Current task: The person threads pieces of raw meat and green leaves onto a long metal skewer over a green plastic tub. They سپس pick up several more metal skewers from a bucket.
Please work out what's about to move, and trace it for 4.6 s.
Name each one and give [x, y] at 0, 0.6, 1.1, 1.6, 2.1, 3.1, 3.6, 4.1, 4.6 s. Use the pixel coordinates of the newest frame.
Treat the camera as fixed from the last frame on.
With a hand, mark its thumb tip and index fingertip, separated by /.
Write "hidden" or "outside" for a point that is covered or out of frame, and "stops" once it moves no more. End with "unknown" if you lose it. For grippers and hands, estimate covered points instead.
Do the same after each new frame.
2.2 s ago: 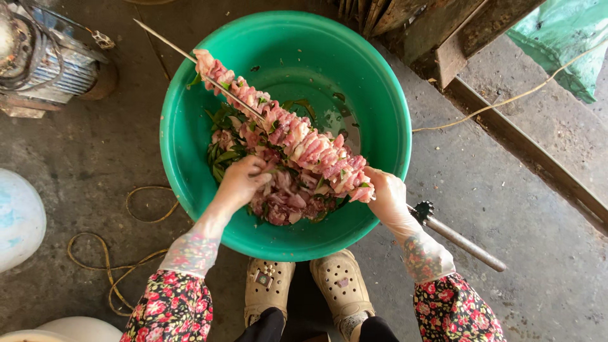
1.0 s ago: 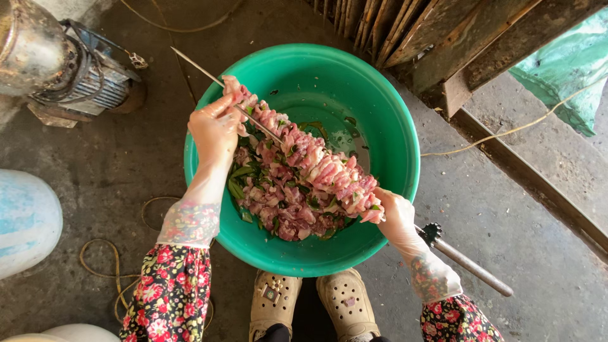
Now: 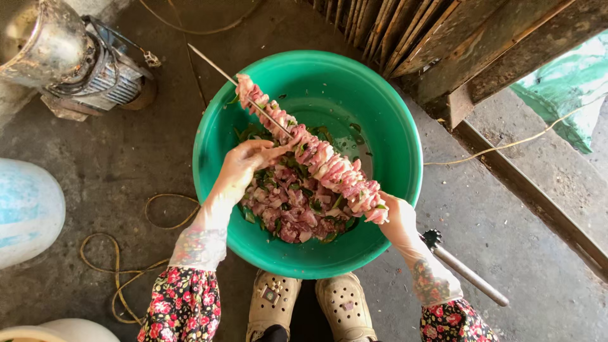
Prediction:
piece of raw meat: hidden hidden hidden hidden [296, 210] [247, 107] [260, 96] hidden hidden
left hand: [265, 155]/[271, 147] [244, 93]/[247, 88] [247, 92]/[253, 82] [287, 151]/[293, 135] [305, 215]/[300, 211] [245, 109]/[248, 105] [259, 93]/[260, 86] [291, 179]/[301, 173] [295, 192]/[299, 190]

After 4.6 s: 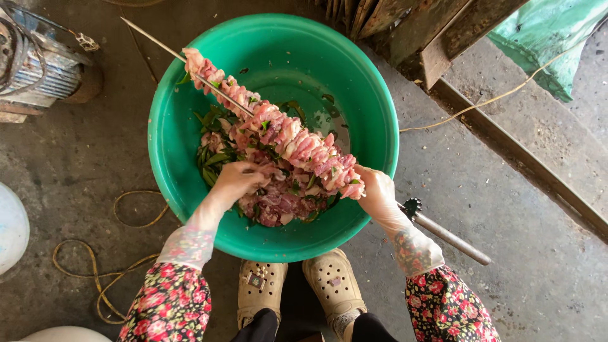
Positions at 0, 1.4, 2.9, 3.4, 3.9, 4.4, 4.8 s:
long metal skewer loaded with meat: [299, 144] [312, 173] [323, 157] [321, 157] [325, 159] [318, 160] [320, 156]
green plastic tub: [274, 138] [294, 167] [306, 144] stops
piece of raw meat: hidden hidden [224, 116] [215, 108] [226, 114] [227, 112] [285, 131]
left hand: [263, 177]/[268, 174] [255, 211]/[255, 206] [204, 106]/[212, 101] [209, 97]/[219, 94] [221, 106]/[231, 105] [229, 111]/[229, 100] [274, 136]/[281, 124]
right hand: [345, 187]/[350, 165] [361, 207]/[364, 190] [370, 191]/[372, 175] [365, 192]/[369, 173] stops

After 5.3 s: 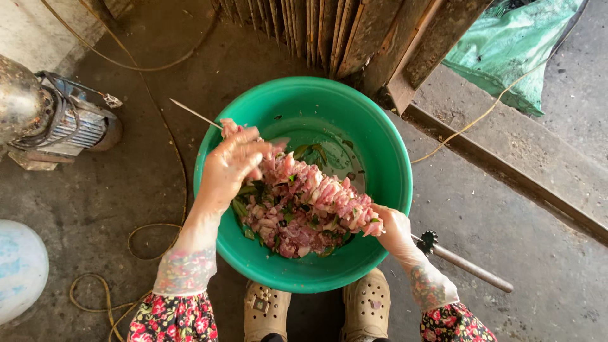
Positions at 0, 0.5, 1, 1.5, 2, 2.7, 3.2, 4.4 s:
long metal skewer loaded with meat: [323, 189] [322, 185] [324, 185] [324, 189] [325, 189] [316, 178] [314, 178] [320, 187]
green leaf: hidden hidden hidden [242, 165] [236, 126] [261, 137] [254, 133] hidden
piece of raw meat: hidden hidden hidden hidden hidden hidden [289, 220] [226, 126]
left hand: [256, 156]/[255, 139] [272, 152]/[273, 154] [243, 181]/[246, 176] [241, 163]/[239, 160] [231, 128]/[230, 119] [254, 139]/[254, 132] [292, 224]/[289, 222] [219, 129]/[222, 119]

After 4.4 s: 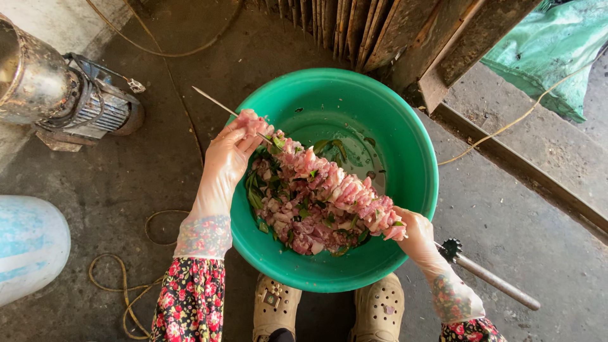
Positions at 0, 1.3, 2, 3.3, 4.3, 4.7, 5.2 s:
long metal skewer loaded with meat: [342, 188] [340, 182] [341, 186] [338, 190] [341, 190] [336, 183] [329, 178]
piece of raw meat: hidden hidden [300, 207] [253, 128] [268, 135] hidden hidden
left hand: [244, 129]/[248, 119] [317, 225]/[327, 225] [298, 206]/[306, 204] [262, 133]/[257, 120] [256, 124]/[265, 120] [289, 133]/[297, 127] [299, 128]/[297, 129]
right hand: [384, 228]/[390, 207] [386, 226]/[390, 209] [382, 228]/[390, 210] [380, 232]/[384, 210] [371, 231]/[386, 218] [377, 218]/[381, 208] [373, 222]/[376, 208]

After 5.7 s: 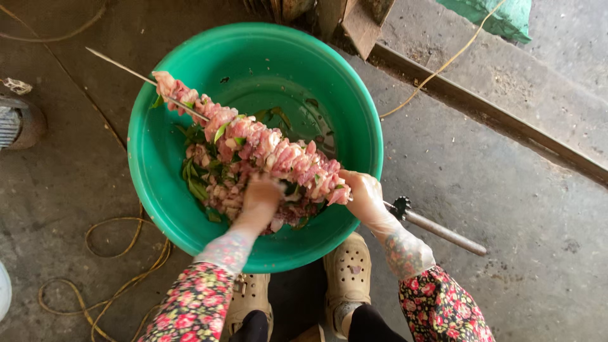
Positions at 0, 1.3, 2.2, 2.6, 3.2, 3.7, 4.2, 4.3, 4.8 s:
long metal skewer loaded with meat: [277, 153] [296, 148] [290, 158] stops
piece of raw meat: hidden hidden [170, 126] [178, 105] [218, 135] hidden hidden hidden hidden
green leaf: hidden hidden hidden hidden hidden hidden [160, 109] [171, 109] [200, 121]
left hand: [274, 191]/[278, 184] [232, 190]/[231, 188] [173, 130]/[169, 127] [173, 112]/[171, 101] [215, 160]/[216, 141] [207, 188]/[209, 189] [164, 114]/[163, 110] [167, 114]/[166, 109] [252, 201]/[257, 194]
right hand: [329, 192]/[338, 178] [347, 187]/[348, 171] [336, 194]/[342, 174] [339, 195]/[344, 172] [343, 188]/[344, 172] [340, 192]/[342, 173] stops

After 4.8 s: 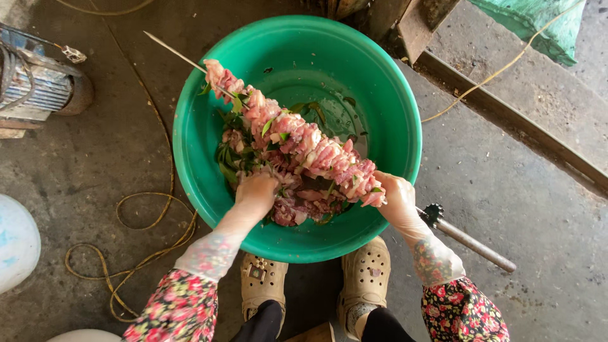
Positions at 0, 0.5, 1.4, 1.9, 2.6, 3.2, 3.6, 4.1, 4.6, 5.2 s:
piece of raw meat: hidden [259, 161] [256, 107] hidden hidden hidden hidden hidden hidden hidden
piece of raw meat: hidden hidden hidden hidden [207, 98] [214, 89] [219, 100] [239, 105] hidden hidden
left hand: [273, 188]/[278, 182] [254, 157]/[258, 150] [250, 124]/[250, 103] [244, 176]/[246, 169] [208, 103]/[206, 88] [208, 87]/[216, 75] [215, 99]/[220, 89] [221, 105]/[231, 102] [312, 202]/[313, 199] [286, 181]/[290, 176]
right hand: [362, 192]/[369, 174] [361, 194]/[368, 172] [366, 191]/[370, 172] [362, 192]/[369, 174] [363, 194]/[370, 175] [363, 196]/[369, 175] [359, 200]/[368, 176] [356, 193]/[366, 181] [355, 197]/[371, 186] [365, 194]/[369, 176]

